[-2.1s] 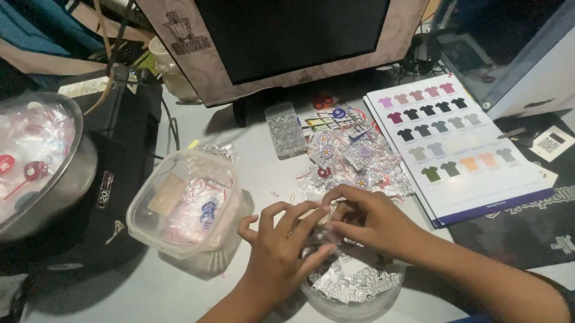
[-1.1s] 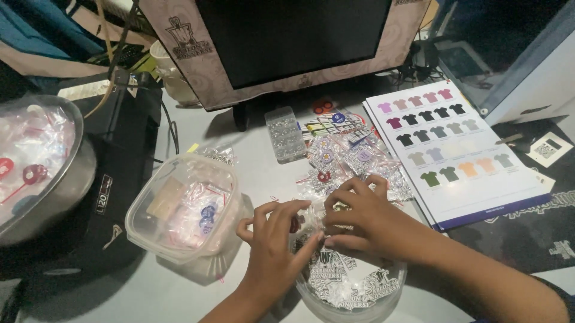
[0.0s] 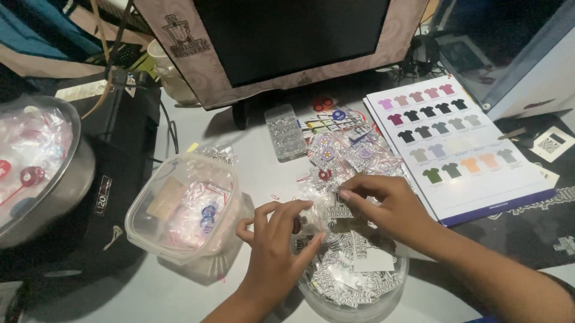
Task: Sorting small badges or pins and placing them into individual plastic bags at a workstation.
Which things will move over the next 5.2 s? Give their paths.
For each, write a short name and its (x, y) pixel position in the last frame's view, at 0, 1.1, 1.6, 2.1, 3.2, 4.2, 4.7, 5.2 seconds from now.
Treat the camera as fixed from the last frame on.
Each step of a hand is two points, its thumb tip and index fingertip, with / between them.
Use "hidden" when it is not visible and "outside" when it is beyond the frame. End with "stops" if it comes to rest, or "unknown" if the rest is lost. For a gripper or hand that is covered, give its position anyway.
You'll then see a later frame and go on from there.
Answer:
clear zip bag with dark red badge: (313, 221) (316, 235) (318, 237) (320, 237) (327, 237) (328, 219) stops
black and white logo sticker: (339, 206) (329, 228) (330, 230) (330, 229) hidden hidden hidden hidden
left hand: (324, 238)/(310, 208) (334, 244)/(320, 220) (338, 245)/(321, 223) (337, 243)/(323, 223) (320, 234)/(315, 230) (318, 231)/(311, 212) (316, 231)/(307, 212) (319, 233)/(310, 217)
right hand: (343, 196)/(339, 199) (332, 224)/(349, 218) (328, 231)/(320, 224) (333, 226)/(337, 231) (328, 237)/(352, 232) (334, 216)/(336, 218) (333, 214)/(327, 217) (338, 220)/(340, 222)

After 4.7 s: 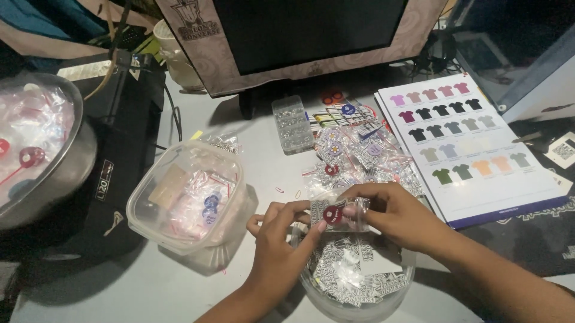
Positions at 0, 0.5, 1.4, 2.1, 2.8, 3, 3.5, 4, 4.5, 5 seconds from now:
clear zip bag with dark red badge: (337, 215) (337, 219) (349, 146) (336, 139) (335, 152) stops
clear zip bag with purple badge: hidden hidden hidden hidden hidden hidden hidden (307, 208) (335, 238) (340, 252)
left hand: (323, 228)/(314, 208) (325, 230)/(316, 213) (297, 218)/(297, 204) (196, 271)/(174, 273) (207, 220)/(214, 193) (203, 204)/(209, 192) (179, 194)/(190, 188) (299, 218)/(290, 202) (326, 232)/(319, 230) (336, 243)/(328, 237)
right hand: (341, 211)/(335, 214) (346, 217)/(348, 219) (368, 163)/(370, 141) (353, 185)/(345, 148) (360, 171)/(353, 147) (407, 130)/(390, 120) (460, 120)/(446, 110) (367, 164)/(367, 139) (342, 233)/(341, 227) (345, 242)/(339, 234)

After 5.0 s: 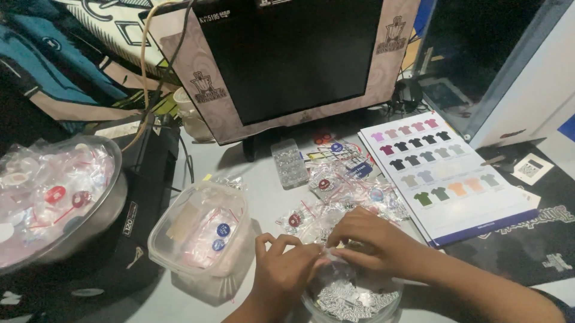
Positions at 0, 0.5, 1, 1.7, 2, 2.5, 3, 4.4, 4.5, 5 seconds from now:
clear zip bag with purple badge: (331, 265) (331, 269) (333, 277) (334, 273) (327, 263) (316, 262) stops
left hand: (327, 257)/(320, 252) (329, 258)/(320, 257) (332, 264)/(319, 258) (331, 269)/(320, 260) (322, 256)/(318, 253) (328, 263)/(318, 243) (326, 267)/(318, 247) (337, 276)/(322, 241) stops
right hand: (334, 256)/(329, 250) (333, 260)/(324, 251) (337, 264)/(330, 259) (340, 268)/(325, 264) (333, 256)/(329, 257) (333, 260)/(331, 258) (330, 274)/(326, 262) (331, 276)/(329, 268) (331, 275)/(329, 267) (336, 268)/(333, 266)

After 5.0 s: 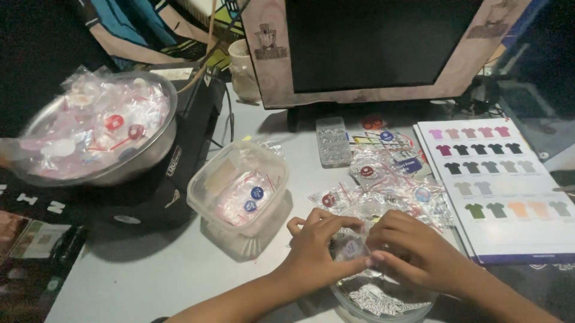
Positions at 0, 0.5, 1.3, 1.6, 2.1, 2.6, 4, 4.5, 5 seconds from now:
clear zip bag with purple badge: (350, 247) (346, 240) (348, 237) (350, 237) (351, 237) (349, 237) (358, 240) stops
black and white logo sticker: hidden hidden hidden hidden (366, 223) (380, 219) (368, 237) stops
left hand: (372, 264)/(363, 229) (365, 250)/(357, 228) (364, 248)/(358, 224) (364, 248)/(357, 223) (365, 249)/(360, 223) (362, 249)/(357, 224) (364, 251)/(367, 225) (365, 248)/(367, 222) (361, 245)/(364, 218)
right hand: (374, 256)/(367, 253) (377, 243)/(364, 242) (366, 253)/(365, 234) (364, 262)/(356, 221) (374, 225)/(363, 222) (388, 223)/(380, 222) (374, 234)/(371, 235) (370, 231)/(371, 242) (373, 232)/(367, 232)

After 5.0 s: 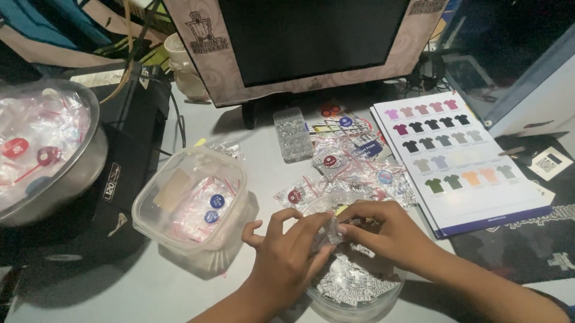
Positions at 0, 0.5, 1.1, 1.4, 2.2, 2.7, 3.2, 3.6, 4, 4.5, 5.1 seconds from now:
clear zip bag with purple badge: (327, 236) (329, 242) (329, 240) (331, 246) (315, 229) (317, 230) (317, 231) (322, 234) stops
left hand: (329, 243)/(327, 216) (336, 249)/(333, 223) (340, 252)/(331, 220) (339, 254)/(332, 226) (330, 244)/(318, 215) (331, 243)/(321, 216) (330, 244)/(320, 216) (332, 247)/(323, 218) stops
right hand: (340, 228)/(334, 229) (341, 237)/(326, 224) (333, 234)/(328, 233) (335, 237)/(354, 239) (337, 226)/(338, 221) (344, 233)/(346, 228) (350, 216)/(345, 216) (341, 225)/(339, 220) (341, 231)/(336, 215) (338, 225)/(334, 213) (341, 229)/(334, 206)

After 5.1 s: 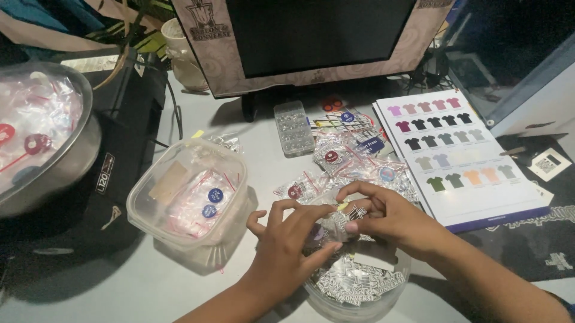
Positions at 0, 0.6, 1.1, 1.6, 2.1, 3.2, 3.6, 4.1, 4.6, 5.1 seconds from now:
clear zip bag with purple badge: (329, 230) (328, 231) (328, 228) (328, 225) (334, 231) (331, 230) (331, 229) (331, 229) (333, 230) (341, 238)
left hand: (338, 245)/(332, 211) (339, 244)/(336, 213) (334, 240)/(333, 210) (336, 239)/(329, 210) (329, 230)/(328, 227) (326, 229)/(330, 225) (326, 229)/(329, 221) (326, 232)/(328, 217) (324, 231)/(325, 217) (350, 252)/(345, 220)
right hand: (345, 227)/(337, 203) (339, 228)/(331, 224) (337, 225)/(330, 222) (339, 221)/(336, 223) (340, 231)/(346, 228) (345, 227)/(346, 224) (346, 222)/(340, 218) (349, 225)/(346, 220) (351, 222)/(344, 223) (347, 235)/(338, 223)

